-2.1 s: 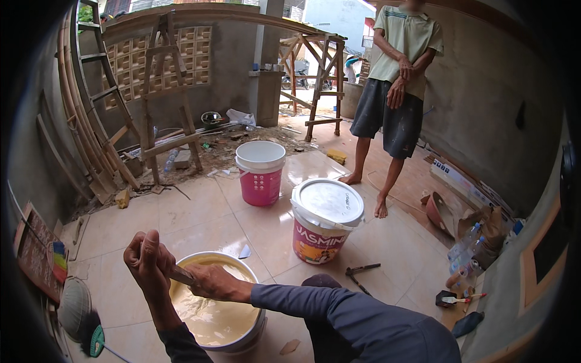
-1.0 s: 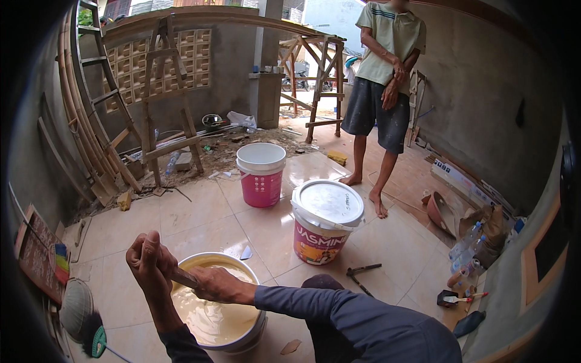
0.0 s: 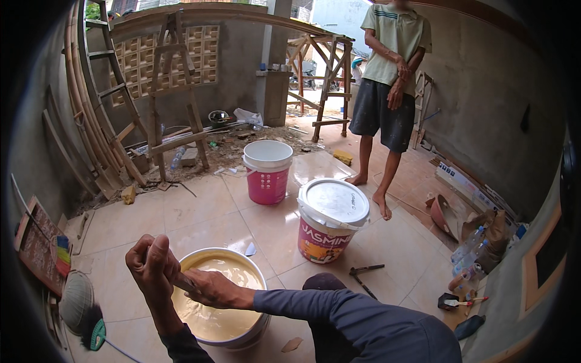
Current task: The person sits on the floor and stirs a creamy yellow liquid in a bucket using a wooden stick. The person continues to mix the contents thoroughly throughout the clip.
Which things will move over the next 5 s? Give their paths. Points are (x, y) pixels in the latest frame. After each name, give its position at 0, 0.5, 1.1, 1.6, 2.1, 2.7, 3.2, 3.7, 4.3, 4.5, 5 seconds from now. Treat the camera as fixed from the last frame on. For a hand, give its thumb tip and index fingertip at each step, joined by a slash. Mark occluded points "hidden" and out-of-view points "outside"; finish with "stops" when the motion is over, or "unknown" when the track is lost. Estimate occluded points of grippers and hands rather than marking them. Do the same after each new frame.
wooden stirring stick: (185, 283) (184, 277) (176, 294) (208, 281) (180, 279) (194, 290) (190, 297) (203, 302) (219, 313) (217, 312) (207, 279)
left hand: (158, 235)/(157, 260) (155, 222)/(158, 250) (146, 217)/(146, 246) (175, 215)/(176, 247) (146, 209)/(153, 238) (154, 217)/(155, 245) (153, 221)/(154, 250) (175, 219)/(173, 249) (201, 235)/(198, 271) (198, 238)/(196, 272) (200, 225)/(197, 252)
right hand: (190, 294)/(185, 279) (187, 289)/(183, 274) (185, 311)/(179, 297) (214, 294)/(209, 280) (183, 291)/(182, 280) (204, 307)/(200, 297) (245, 220)/(243, 206) (310, 116)/(309, 105) (220, 330)/(212, 315) (215, 327)/(211, 311) (206, 294)/(201, 280)

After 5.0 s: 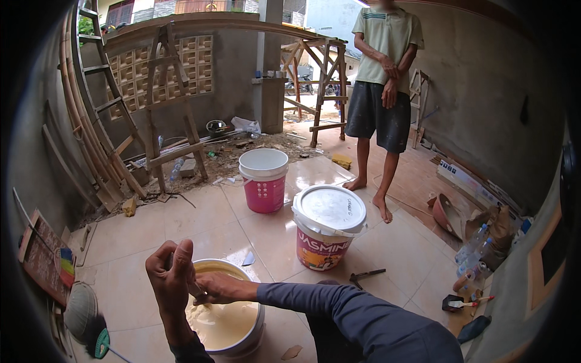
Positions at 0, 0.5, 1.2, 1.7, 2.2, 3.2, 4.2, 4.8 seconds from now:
wooden stirring stick: (197, 291) (203, 310) (202, 291) (198, 316) (201, 293) (200, 294) (205, 294) (195, 320)
left hand: (183, 241)/(183, 266) (173, 252)/(178, 281) (187, 254)/(185, 277) (183, 258)/(186, 287) (183, 257)/(183, 282) (167, 261)/(172, 283) (189, 263)/(192, 284) (160, 259)/(165, 291)
right hand: (200, 305)/(195, 291) (212, 327)/(218, 316) (208, 302)/(205, 294) (206, 328)/(206, 319) (211, 304)/(207, 295) (208, 301)/(206, 295) (207, 299)/(199, 292) (205, 332)/(207, 323)

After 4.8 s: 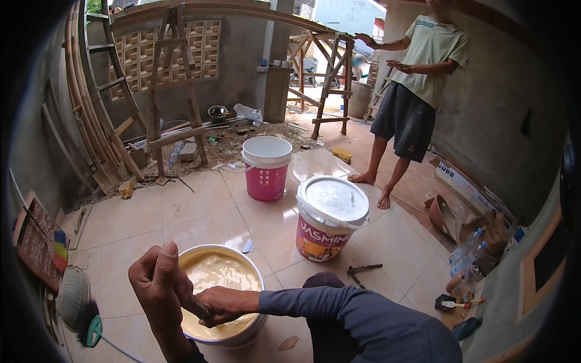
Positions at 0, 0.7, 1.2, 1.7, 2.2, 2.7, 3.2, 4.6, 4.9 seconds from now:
wooden stirring stick: (199, 309) (207, 283) (202, 312) (208, 282) (210, 315) (200, 281) (204, 306) (178, 281) (191, 282)
left hand: (168, 242)/(172, 277) (168, 234)/(173, 264) (188, 243)/(188, 278) (185, 239)/(189, 268) (192, 250)/(194, 285) (181, 240)/(183, 265) (169, 238)/(173, 273) (148, 229)/(157, 263) (147, 232)/(160, 260)
right hand: (206, 320)/(208, 311) (220, 294)/(221, 286) (202, 320)/(203, 312) (212, 292)/(207, 283) (208, 322)/(208, 314) (204, 291)/(199, 281) (212, 319)/(212, 308) (188, 292)/(188, 285) (206, 294)/(206, 285)

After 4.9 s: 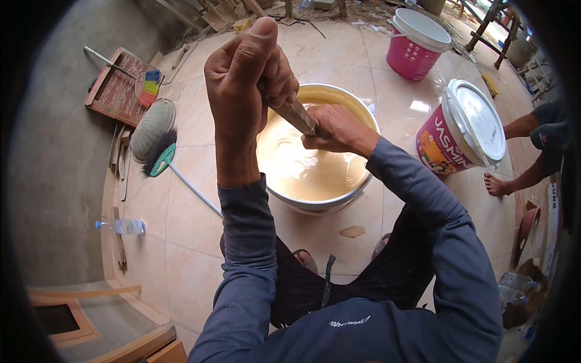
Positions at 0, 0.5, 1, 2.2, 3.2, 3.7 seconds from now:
wooden stirring stick: (300, 119) (301, 134) (296, 135) (375, 40) (300, 133) (306, 95)
left hand: (260, 25)/(268, 71) (337, 46)/(326, 89) (253, 18)/(258, 77) (390, 26)/(363, 76) outside/(358, 36) outside/(289, 18)
right hand: (307, 141)/(313, 131) (288, 147)/(289, 139) (305, 155)/(312, 147) (299, 159)/(301, 149) (287, 165)/(297, 150) (311, 126)/(311, 118)

